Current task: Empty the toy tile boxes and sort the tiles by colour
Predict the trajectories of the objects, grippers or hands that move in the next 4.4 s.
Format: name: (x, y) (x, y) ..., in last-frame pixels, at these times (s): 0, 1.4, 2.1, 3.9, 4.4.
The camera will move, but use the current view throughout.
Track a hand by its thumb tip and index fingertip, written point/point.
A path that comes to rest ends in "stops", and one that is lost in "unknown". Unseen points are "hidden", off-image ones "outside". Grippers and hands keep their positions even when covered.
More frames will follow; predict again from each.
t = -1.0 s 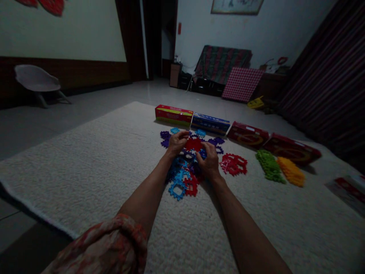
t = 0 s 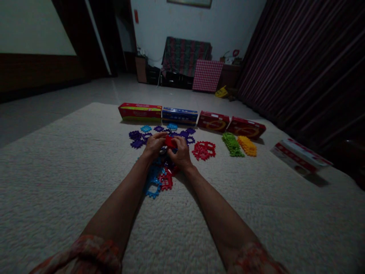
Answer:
pile of blue and purple tiles: (157, 156) hidden (158, 152) (161, 149) (161, 149)
right hand: (169, 148)/(170, 142) (171, 165)/(168, 160) (165, 161)/(160, 159) (208, 147)/(203, 141) (166, 184)/(162, 171)

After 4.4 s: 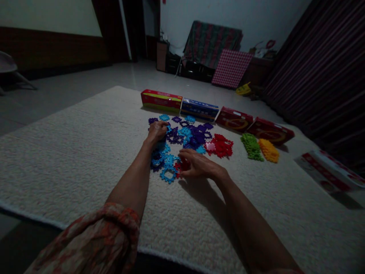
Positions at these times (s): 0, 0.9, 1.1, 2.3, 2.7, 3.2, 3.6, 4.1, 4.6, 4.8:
red window tile: (180, 169) (183, 162) (188, 153) hidden hidden hidden hidden hidden hidden hidden
solid light blue tile: (200, 151) (200, 151) (202, 152) (213, 159) (208, 150) (199, 149) (200, 139) stops
pile of blue and purple tiles: (178, 142) (178, 142) (178, 142) (178, 142) (178, 142) (177, 132) (178, 132) (173, 132) (168, 134) (167, 133)
left hand: (164, 128)/(168, 125) (165, 128)/(169, 126) (165, 128)/(169, 125) (208, 168)/(209, 145) (200, 160)/(202, 149) (189, 147)/(190, 146) (199, 134)/(201, 134) (211, 134)/(212, 132) (198, 128)/(197, 129) (200, 125)/(200, 124)
right hand: (182, 173)/(178, 160) (188, 163)/(183, 160) (193, 153)/(187, 149) (209, 152)/(208, 145) (212, 153)/(209, 145) (213, 152)/(209, 146) (216, 152)/(212, 146) stops

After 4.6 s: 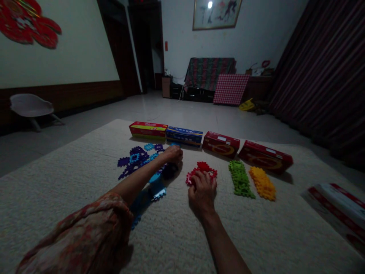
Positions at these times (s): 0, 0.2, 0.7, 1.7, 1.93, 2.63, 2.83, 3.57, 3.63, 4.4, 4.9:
pile of blue and purple tiles: (147, 165) (147, 164) (147, 163) (145, 167) (142, 172) (138, 175) stops
red square tile: hidden hidden hidden hidden hidden hidden hidden hidden hidden (204, 174) (213, 166)
pile of red tiles: (202, 174) (202, 174) (202, 174) (202, 174) (202, 174) (202, 174) (202, 174) (200, 186) (200, 187) (204, 193) (204, 194)
left hand: (180, 157)/(180, 157) (184, 152)/(184, 151) (182, 152)/(180, 151) (173, 149)/(172, 149) (184, 158)/(184, 157) unknown
right hand: (195, 186)/(190, 178) (195, 187)/(190, 178) (194, 187)/(190, 179) (195, 186)/(191, 179) (194, 185)/(190, 179) (194, 186)/(190, 179) (197, 184)/(193, 177) (211, 176)/(208, 172) (210, 176)/(208, 173) (208, 179)/(207, 175) (216, 164)/(213, 163)

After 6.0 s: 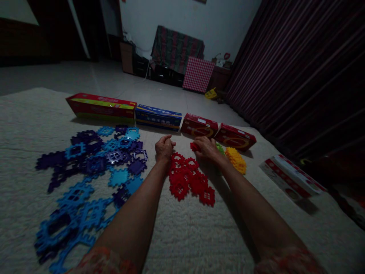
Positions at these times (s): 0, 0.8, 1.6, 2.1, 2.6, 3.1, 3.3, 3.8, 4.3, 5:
red cut-out tile: (177, 160) (179, 153) (179, 156) (195, 146) (195, 145) (195, 145) (195, 145) (195, 145) (195, 145) hidden
red cut-out tile: hidden hidden hidden (190, 164) (190, 164) (190, 160) (187, 154) (184, 158) (185, 157) (194, 145)
right hand: (196, 151)/(192, 148) (184, 149)/(179, 150) (177, 157)/(176, 155) (195, 148)/(192, 143) (191, 158)/(189, 153) (187, 161)/(188, 159) (182, 155)/(184, 150) (190, 162)/(186, 162) (189, 160)/(185, 158) (197, 149)/(192, 142)

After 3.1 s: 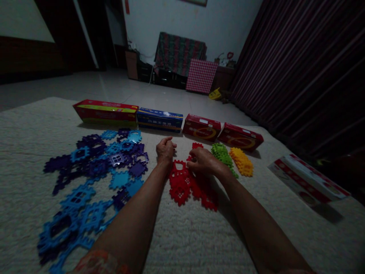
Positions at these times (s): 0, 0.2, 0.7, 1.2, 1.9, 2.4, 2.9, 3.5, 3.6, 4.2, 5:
red cut-out tile: (192, 161) (189, 155) (186, 159) (187, 158) (197, 146) (198, 146) (198, 146) (198, 146) (198, 146) hidden hidden
red arch-frame tile: (179, 167) (179, 167) (179, 167) (179, 167) (179, 167) (179, 167) (180, 163) (182, 158) (183, 159) (198, 141) (198, 145)
right hand: (189, 162)/(191, 160) (184, 156)/(186, 151) (192, 163)/(188, 163) (191, 161)/(187, 159) (199, 149)/(195, 142) (188, 156)/(181, 152) (185, 160)/(182, 162) (187, 163)/(184, 160) (187, 163)/(183, 160) (200, 145)/(195, 141) (196, 165)/(191, 162)

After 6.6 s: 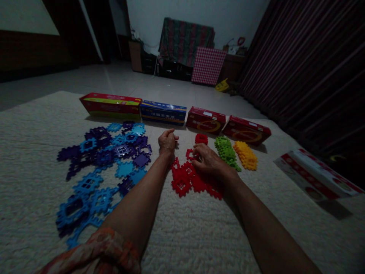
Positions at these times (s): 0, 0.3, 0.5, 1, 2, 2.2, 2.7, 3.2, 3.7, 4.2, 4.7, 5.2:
red cut-out tile: (192, 155) (193, 154) (202, 139) (202, 138) (205, 139) stops
pile of red tiles: (194, 180) (194, 180) (194, 180) (194, 180) (189, 179) (186, 179) (188, 177) (188, 181) (190, 182) stops
left hand: (174, 135)/(174, 130) (174, 135)/(174, 130) (175, 135)/(174, 130) (175, 135)/(175, 130) (183, 162)/(187, 158) (183, 162)/(187, 158) (177, 157)/(183, 152) (187, 157)/(187, 153) (183, 157)/(183, 151) (185, 158)/(185, 154) stops
right hand: (196, 160)/(194, 158) (196, 159)/(193, 156) (203, 145)/(200, 142) (204, 143)/(200, 141) (193, 180)/(191, 169) (194, 178)/(192, 167) (186, 182)/(188, 168) (193, 177)/(193, 164) (198, 183)/(200, 165) (196, 185)/(200, 162) (205, 180)/(201, 172) (211, 171)/(209, 162)

